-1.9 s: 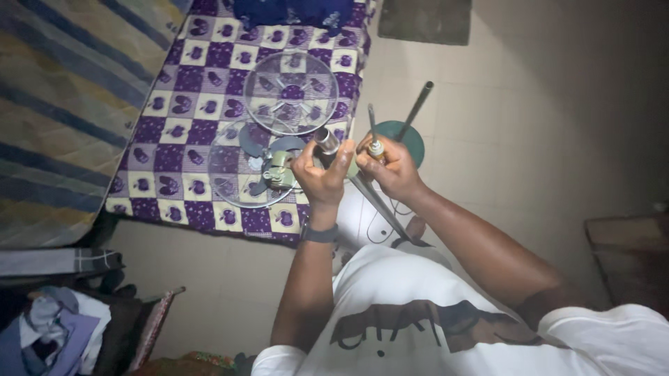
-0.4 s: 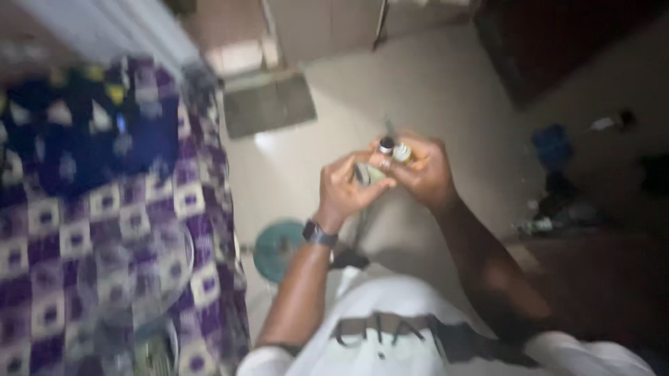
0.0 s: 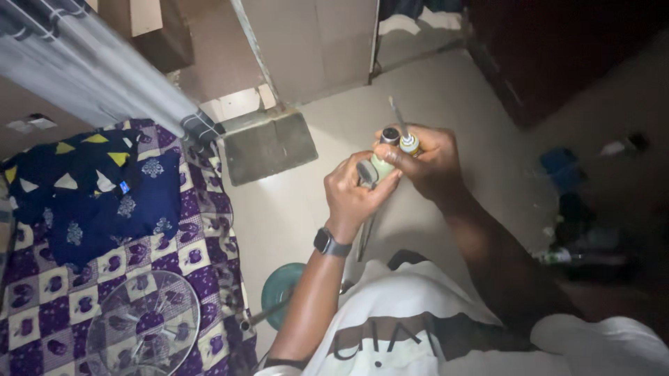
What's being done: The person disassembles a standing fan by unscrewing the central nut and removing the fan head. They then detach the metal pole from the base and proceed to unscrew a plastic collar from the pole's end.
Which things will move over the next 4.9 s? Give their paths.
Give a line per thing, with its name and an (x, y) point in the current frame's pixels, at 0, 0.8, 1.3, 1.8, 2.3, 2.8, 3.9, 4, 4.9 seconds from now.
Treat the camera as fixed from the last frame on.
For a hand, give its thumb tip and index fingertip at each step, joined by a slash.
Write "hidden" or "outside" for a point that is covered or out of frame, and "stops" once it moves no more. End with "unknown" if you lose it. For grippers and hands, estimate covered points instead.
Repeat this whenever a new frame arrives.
yellow-handled screwdriver: (409, 142) (359, 45) (329, 79) (318, 79) (320, 65) (320, 42) (163, 74) (138, 88) (61, 176)
chrome fan pole: (374, 198) (368, 103) (350, 130) (345, 136) (350, 121) (348, 113) (211, 139) (189, 150) (81, 193)
pale green plastic collar with knob: (377, 168) (349, 79) (322, 112) (326, 122) (332, 124) (330, 119) (235, 166) (213, 175) (125, 200)
left hand: (399, 171)/(375, 155) (363, 79)/(331, 75) (330, 104)/(318, 128) (316, 120)/(311, 132) (320, 123)/(317, 131) (323, 124)/(314, 124) (243, 154)/(226, 161) (219, 161)/(204, 169) (120, 186)/(108, 203)
right hand: (381, 150)/(382, 141) (344, 59)/(337, 53) (318, 94)/(317, 90) (310, 104)/(315, 93) (311, 94)/(315, 77) (306, 72)/(315, 60) (156, 110)/(163, 101) (132, 122)/(140, 112) (82, 190)/(76, 198)

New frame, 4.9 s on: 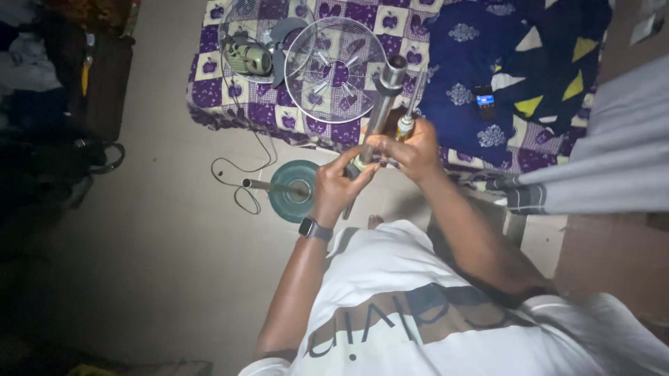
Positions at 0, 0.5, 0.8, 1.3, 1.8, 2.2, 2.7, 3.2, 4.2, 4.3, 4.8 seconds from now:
yellow-handled screwdriver: (407, 122) (406, 114) (440, 99) (412, 131) (523, 42) (513, 14) (452, 47) (402, 63) (341, 64) (338, 66) (340, 70)
chrome fan pole: (373, 136) (398, 77) (420, 79) (410, 96) (441, 91) (441, 77) (408, 77) (366, 93) (343, 50) (338, 55) (324, 191)
pale green plastic collar with knob: (359, 165) (364, 154) (368, 159) (361, 168) (351, 178) (352, 204) (304, 190) (277, 150) (314, 62) stops
left hand: (377, 165)/(365, 146) (381, 154)/(370, 139) (383, 161)/(372, 145) (380, 169)/(367, 154) (373, 184)/(356, 168) (355, 185)/(358, 188) (280, 173)/(307, 175) (251, 139)/(275, 153) (302, 52)/(313, 65) stops
right hand: (374, 141)/(373, 127) (384, 127)/(378, 111) (403, 112)/(402, 104) (387, 138)/(384, 122) (486, 39)/(482, 26) (490, 5)/outside (431, 36)/(432, 42) (383, 57)/(387, 61) (329, 63)/(336, 62) (327, 68)/(333, 68) (332, 72)/(338, 72)

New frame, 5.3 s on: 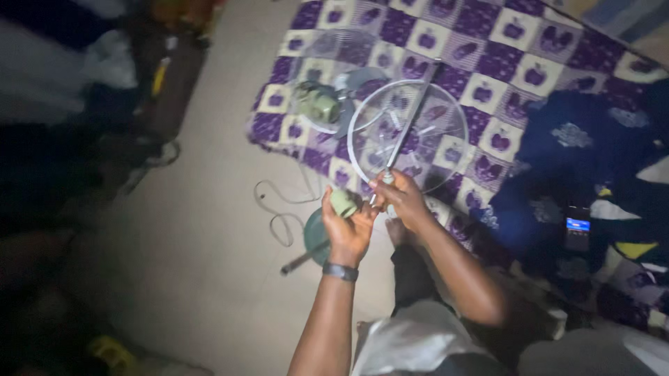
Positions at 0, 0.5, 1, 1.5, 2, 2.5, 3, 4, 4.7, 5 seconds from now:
yellow-handled screwdriver: (388, 179) (291, 323) outside (226, 369) outside outside (225, 373) outside outside outside
pale green plastic collar with knob: (344, 203) (237, 359) outside outside outside outside outside outside stops
left hand: (328, 189)/(345, 197) (218, 351)/(242, 358) outside outside/(195, 375) outside outside outside outside stops
right hand: (374, 182)/(377, 182) (275, 340)/(271, 330) outside outside/(223, 375) outside outside outside outside outside outside

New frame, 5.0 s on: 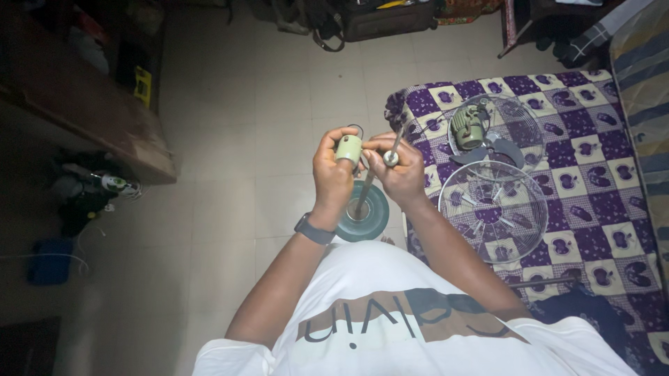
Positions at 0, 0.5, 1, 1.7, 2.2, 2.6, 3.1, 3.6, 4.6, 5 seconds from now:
yellow-handled screwdriver: (391, 157) (392, 153) (391, 151) (393, 153) (394, 156) (400, 156) (403, 157) (404, 160) (426, 162) (471, 146)
pale green plastic collar with knob: (348, 149) (350, 147) (350, 148) (350, 147) (354, 148) (357, 152) (359, 153) (361, 152) (377, 143) (402, 129)
left hand: (352, 151)/(355, 133) (353, 150)/(358, 131) (352, 149)/(359, 130) (352, 152)/(360, 129) (357, 152)/(365, 132) (357, 159)/(367, 135) (361, 158)/(370, 136) (362, 156)/(372, 136) (378, 151)/(390, 126) (402, 136)/(415, 111)
right hand: (368, 155)/(367, 148) (369, 153)/(368, 146) (368, 150)/(365, 146) (369, 152)/(365, 144) (372, 153)/(370, 149) (377, 158)/(373, 152) (379, 157)/(378, 151) (380, 156)/(378, 154) (426, 182)/(424, 151) (471, 164)/(471, 138)

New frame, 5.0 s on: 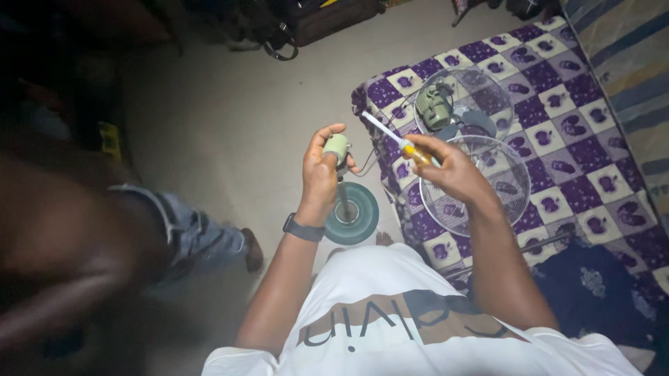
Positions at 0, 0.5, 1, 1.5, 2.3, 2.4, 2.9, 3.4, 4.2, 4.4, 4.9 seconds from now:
yellow-handled screwdriver: (408, 148) (443, 111) (452, 106) (451, 102) (369, 119) (342, 125) (219, 139) (196, 110) outside outside outside
pale green plastic collar with knob: (334, 148) (358, 123) (370, 118) (371, 113) (296, 138) (272, 143) (155, 161) (119, 123) outside outside outside
left hand: (336, 155)/(344, 127) (359, 132)/(363, 103) (373, 126)/(374, 100) (372, 121)/(374, 93) (297, 139)/(296, 117) (277, 145)/(276, 126) (161, 168)/(154, 143) (125, 125)/(120, 103) (159, 1)/outside outside outside
right hand: (411, 167)/(406, 140) (465, 121)/(466, 109) (476, 112)/(479, 101) (476, 107)/(477, 97) (390, 120)/(389, 111) (362, 126)/(364, 117) (239, 140)/(242, 125) (215, 103)/(216, 93) (220, 2)/outside outside (220, 1)/outside

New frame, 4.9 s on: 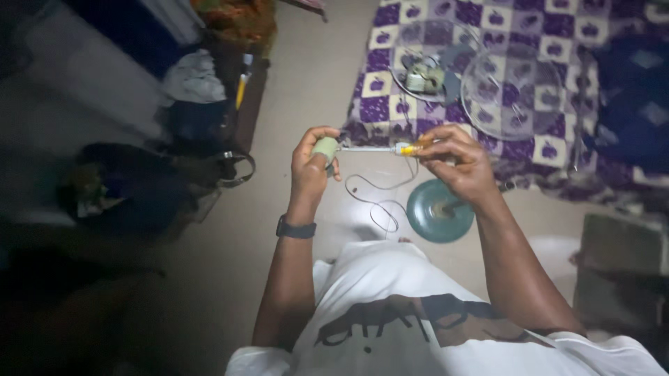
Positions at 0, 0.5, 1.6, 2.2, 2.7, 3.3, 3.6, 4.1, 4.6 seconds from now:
yellow-handled screwdriver: (403, 149) (461, 149) (486, 27) (471, 20) (482, 12) (484, 15) (480, 2) stops
pale green plastic collar with knob: (325, 149) (387, 125) outside outside (411, 2) (416, 6) (411, 9) stops
left hand: (324, 159)/(336, 135) (383, 134)/(402, 111) (415, 3)/outside outside (404, 12)/outside (412, 14)/outside (408, 17)/outside stops
right hand: (424, 163)/(422, 152) (487, 156)/(491, 148) (513, 30)/(510, 31) (502, 27)/(501, 18) (508, 16)/(517, 1) (517, 18)/(521, 8) (503, 13)/(514, 3) (496, 25)/(502, 14) (501, 14)/outside

